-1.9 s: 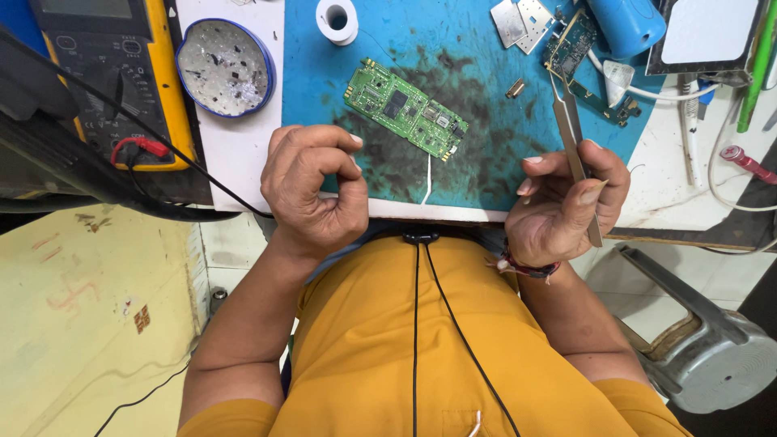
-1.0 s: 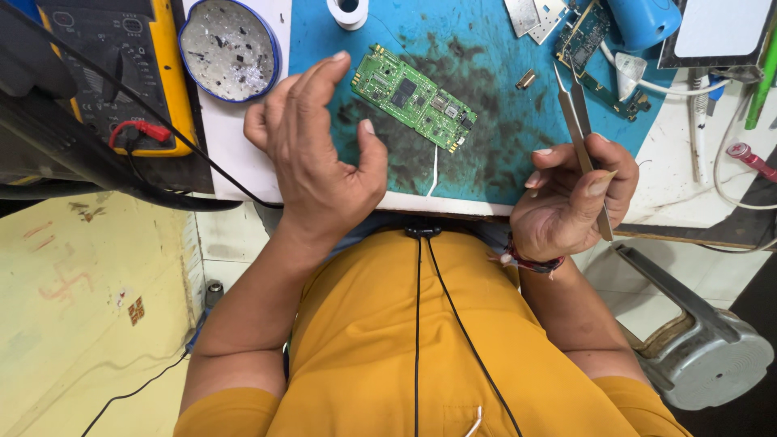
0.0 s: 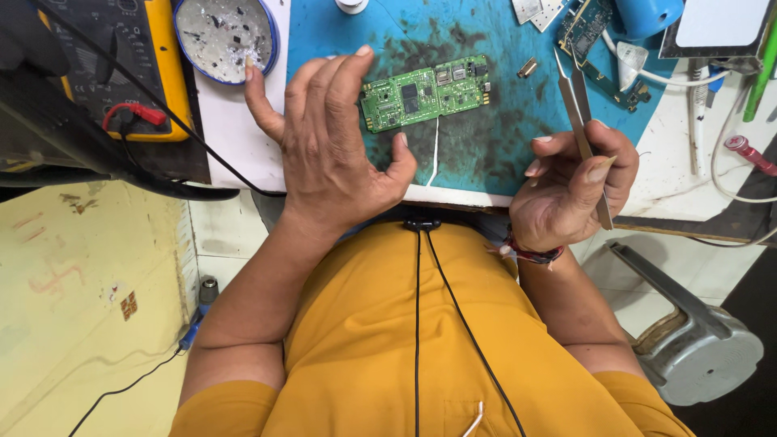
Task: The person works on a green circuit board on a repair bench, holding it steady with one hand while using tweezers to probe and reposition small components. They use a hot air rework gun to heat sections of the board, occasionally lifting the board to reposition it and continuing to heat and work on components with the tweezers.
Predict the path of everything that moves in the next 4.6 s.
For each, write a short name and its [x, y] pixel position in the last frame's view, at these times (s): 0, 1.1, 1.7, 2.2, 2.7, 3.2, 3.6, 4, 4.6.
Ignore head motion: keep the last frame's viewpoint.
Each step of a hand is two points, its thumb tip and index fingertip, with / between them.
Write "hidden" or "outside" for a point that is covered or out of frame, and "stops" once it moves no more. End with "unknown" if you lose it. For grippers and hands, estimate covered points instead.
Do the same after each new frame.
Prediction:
metal tweezers: [582, 136] [546, 174] [525, 179] [538, 144] [541, 155] [542, 139] [548, 128] [565, 134] [483, 173]
round blue tin of small components: [226, 35] [226, 35] [226, 35] [226, 35] [226, 35] [226, 35] [232, 36] [334, 108] [396, 143]
left hand: [391, 135]/[360, 61] [338, 145]/[319, 149] [359, 139]/[334, 150] [372, 141]/[353, 154] [353, 134]/[349, 132] [288, 77]/[185, 15] [289, 49]/outside [384, 137]/[293, 53] [441, 170]/[369, 108]
right hand: [606, 168]/[596, 133] [608, 198]/[539, 174] [537, 164]/[495, 161] [564, 170]/[550, 126] [541, 155]/[548, 138] [537, 146]/[551, 122] [543, 143]/[557, 124] [551, 148]/[589, 113] [460, 167]/[479, 162]

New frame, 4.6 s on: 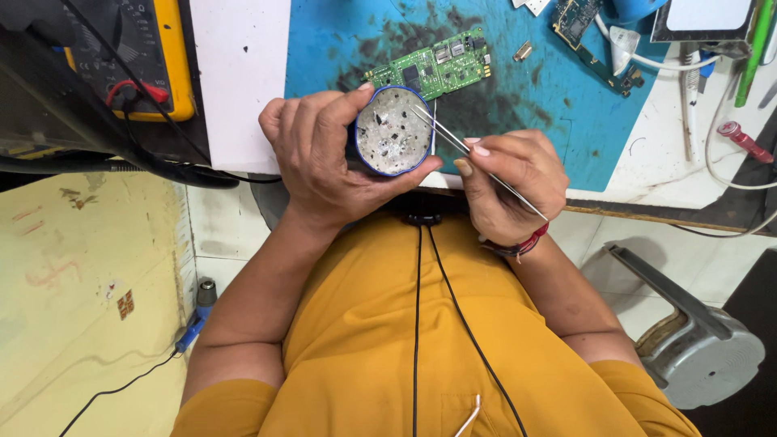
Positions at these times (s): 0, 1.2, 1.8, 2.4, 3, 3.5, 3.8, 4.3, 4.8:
metal tweezers: [481, 163] [485, 158] [481, 157] [510, 128] [498, 115] [499, 116] [500, 116] [500, 117] [515, 99]
round blue tin of small components: [395, 131] [397, 137] [398, 138] [320, 83] [265, 33] stops
left hand: [439, 161]/[368, 96] [444, 166]/[371, 101] [445, 167]/[372, 103] [380, 116]/[277, 40] [363, 89]/[313, 45] [367, 91]/[326, 54] [368, 90]/[328, 55] [371, 99]/[345, 71] [103, 151]/[41, 129]
right hand: [458, 158]/[476, 151] [464, 155]/[483, 149] [460, 153]/[478, 147] [491, 125]/[505, 117] [477, 106]/[490, 98] [479, 110]/[491, 102] [479, 110]/[491, 102] [478, 108]/[490, 100] [493, 92]/[512, 78]

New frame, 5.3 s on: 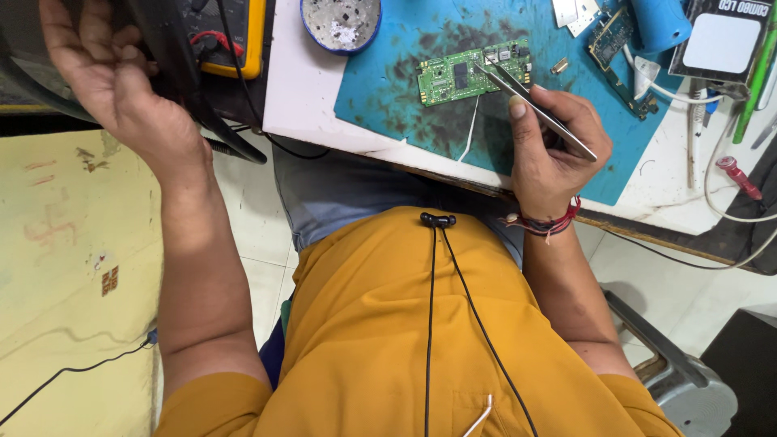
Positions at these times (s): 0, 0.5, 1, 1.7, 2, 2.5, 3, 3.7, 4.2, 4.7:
green circuit board: [475, 72] [475, 72] [475, 72] [475, 72] [476, 77] [484, 91] [489, 76] stops
metal tweezers: [537, 110] [536, 114] [535, 115] [539, 122] [538, 124] [539, 127] [550, 122] [572, 137] [434, 146] [397, 116]
black and yellow hot air gun: [155, 30] [155, 30] [155, 30] [155, 30] [155, 30] [155, 30] [155, 30] [98, 7] [469, 126] [433, 127]
left hand: [120, 40]/outside [76, 15]/outside [76, 16]/outside [415, 132]/[402, 73] [430, 129]/[423, 54] [441, 152]/[430, 79] [423, 161]/[383, 107] [143, 73]/[92, 42] [380, 195]/[361, 164] [379, 200]/[336, 111]
right hand: [517, 104]/[536, 92] [516, 107]/[535, 94] [514, 108]/[533, 95] [521, 115]/[540, 102] [523, 120]/[542, 108] [525, 123]/[545, 110] [532, 117]/[553, 102] [563, 145]/[571, 120] [416, 171]/[413, 165] [390, 168]/[392, 153]

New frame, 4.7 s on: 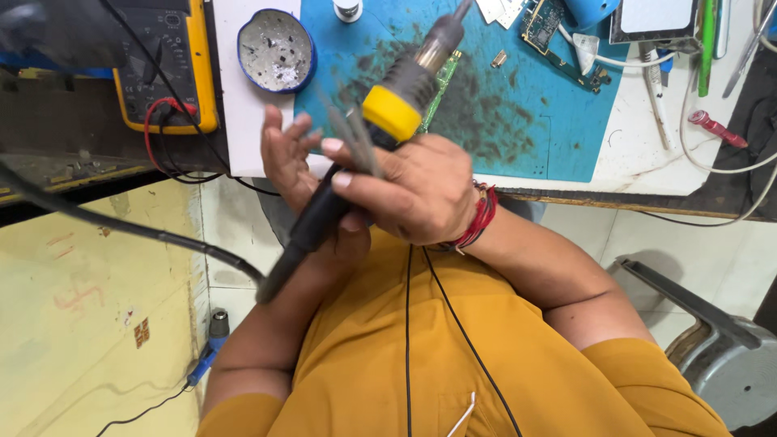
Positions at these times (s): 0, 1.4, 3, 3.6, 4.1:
metal tweezers: [354, 136] [485, 131] hidden [485, 129] [485, 128]
black and yellow hot air gun: [370, 146] [291, 13] [286, 13] [287, 18] [290, 19]
left hand: [353, 219]/[297, 143] outside/[323, 14] [300, 10]/[325, 15] [301, 10]/[327, 25] [302, 8]/[330, 31]
right hand: [361, 185]/[353, 172] [459, 130]/[469, 116] unknown

